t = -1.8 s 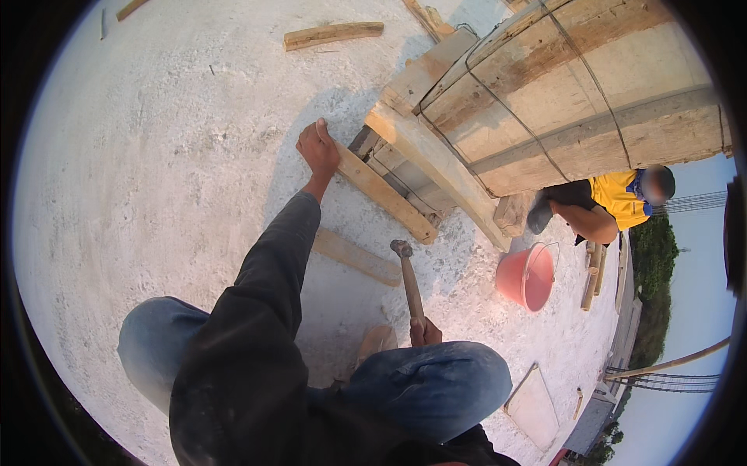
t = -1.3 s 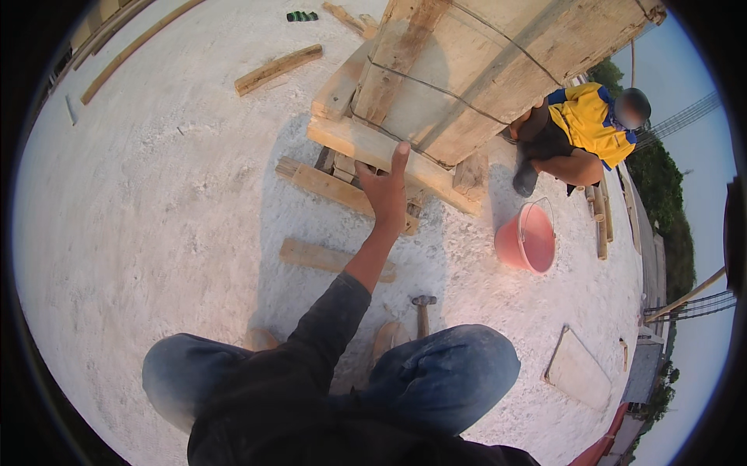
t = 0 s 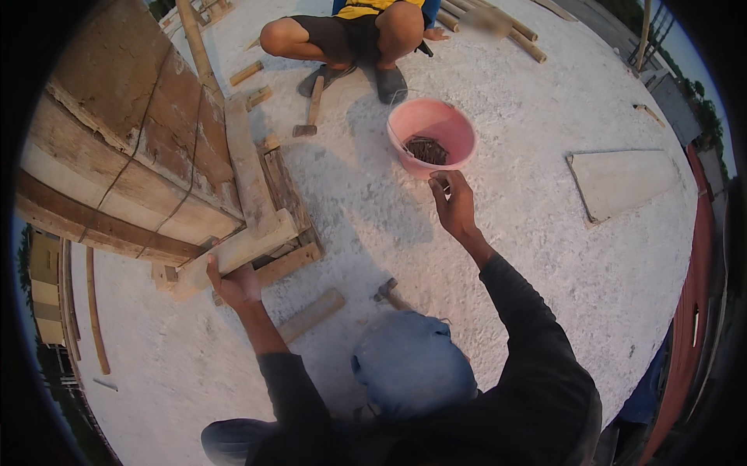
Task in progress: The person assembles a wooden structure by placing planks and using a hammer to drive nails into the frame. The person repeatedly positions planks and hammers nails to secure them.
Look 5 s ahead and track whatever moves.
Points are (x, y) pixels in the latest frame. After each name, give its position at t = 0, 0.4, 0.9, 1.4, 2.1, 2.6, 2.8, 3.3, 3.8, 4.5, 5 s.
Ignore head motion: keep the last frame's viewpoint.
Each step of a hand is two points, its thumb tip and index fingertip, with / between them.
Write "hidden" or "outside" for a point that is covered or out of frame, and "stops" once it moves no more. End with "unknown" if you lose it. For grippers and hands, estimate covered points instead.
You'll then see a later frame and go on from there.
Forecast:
hammer with wooden handle: (397, 301) (397, 301) (397, 301) (397, 301) (414, 306) (386, 334) (342, 288) (312, 256) (326, 276) (412, 292) (412, 292)
pink bucket of nails: (431, 139) (431, 139) (431, 139) (431, 139) (431, 139) (431, 139) (431, 139) (431, 139) (431, 139) (431, 139) (430, 207)
short wooden block: (308, 316) (308, 316) (308, 316) (308, 316) (308, 316) (308, 316) (308, 316) (297, 307) (310, 307) (286, 325) (244, 339)
left hand: (208, 256)/(215, 239) (206, 261)/(215, 244) (213, 254)/(217, 241) (294, 280)/(294, 282) (283, 266)/(287, 273) (276, 263)/(286, 270) (278, 262)/(286, 273) (279, 260)/(289, 274) (283, 258)/(286, 275) (306, 324)/(290, 309) (240, 407)/(232, 387)
right hand: (431, 186)/(434, 177) (424, 141)/(427, 142) (429, 144)/(433, 136) (457, 142)/(465, 140) (432, 325)/(439, 305) (417, 331)/(402, 318) (377, 290)/(360, 279) (346, 267)/(343, 250) (353, 278)/(357, 260) (434, 192)/(435, 170) (427, 258)/(428, 254)

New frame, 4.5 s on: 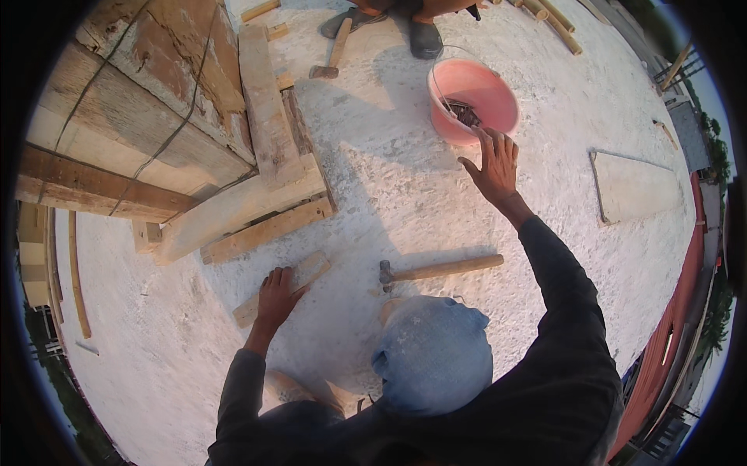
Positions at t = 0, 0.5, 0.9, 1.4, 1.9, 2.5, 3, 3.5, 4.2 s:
hammer with wooden handle: (438, 269) (438, 269) (438, 269) (438, 269) (438, 269) (422, 268) (413, 268) (283, 275) (283, 264)
pink bucket of nails: (473, 103) (464, 176) (469, 181) stops
short wooden block: (282, 289) (233, 302) stops
steel nail: hidden hidden hidden hidden (383, 250) (235, 245) (243, 239) hidden hidden
left hand: (304, 289)/(288, 271) (227, 379)/(219, 356) (262, 362)/(253, 341) (260, 368)/(252, 350) (383, 259)/(382, 249) (237, 243)/(235, 240) (244, 239)/(242, 235) (252, 239)/(244, 232) (244, 253)/(222, 257)
right hand: (467, 160)/(473, 137) (453, 230)/(454, 226) (446, 170)/(440, 171) (444, 171)/(437, 168) (398, 264)/(400, 258) (439, 281)/(431, 256) (432, 287)/(434, 268) (322, 278)/(312, 255) (318, 268)/(315, 247)

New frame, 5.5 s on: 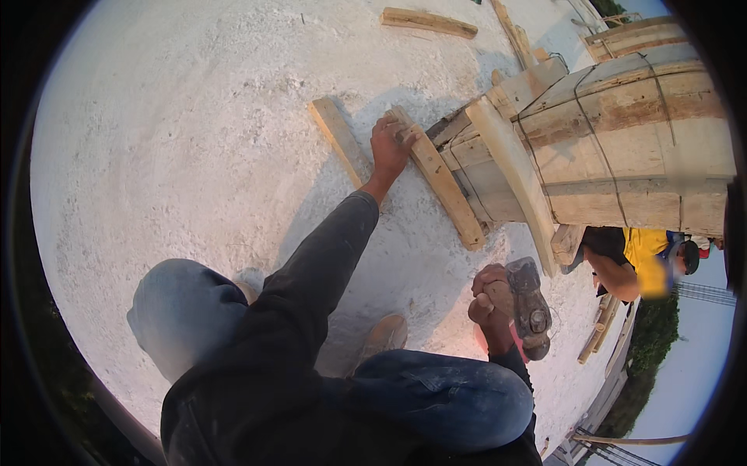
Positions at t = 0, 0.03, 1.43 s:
hammer with wooden handle: (514, 303) (520, 311) (478, 215)
right hand: (456, 289)/(472, 272) (460, 293)/(475, 273) (465, 242)/(474, 242)

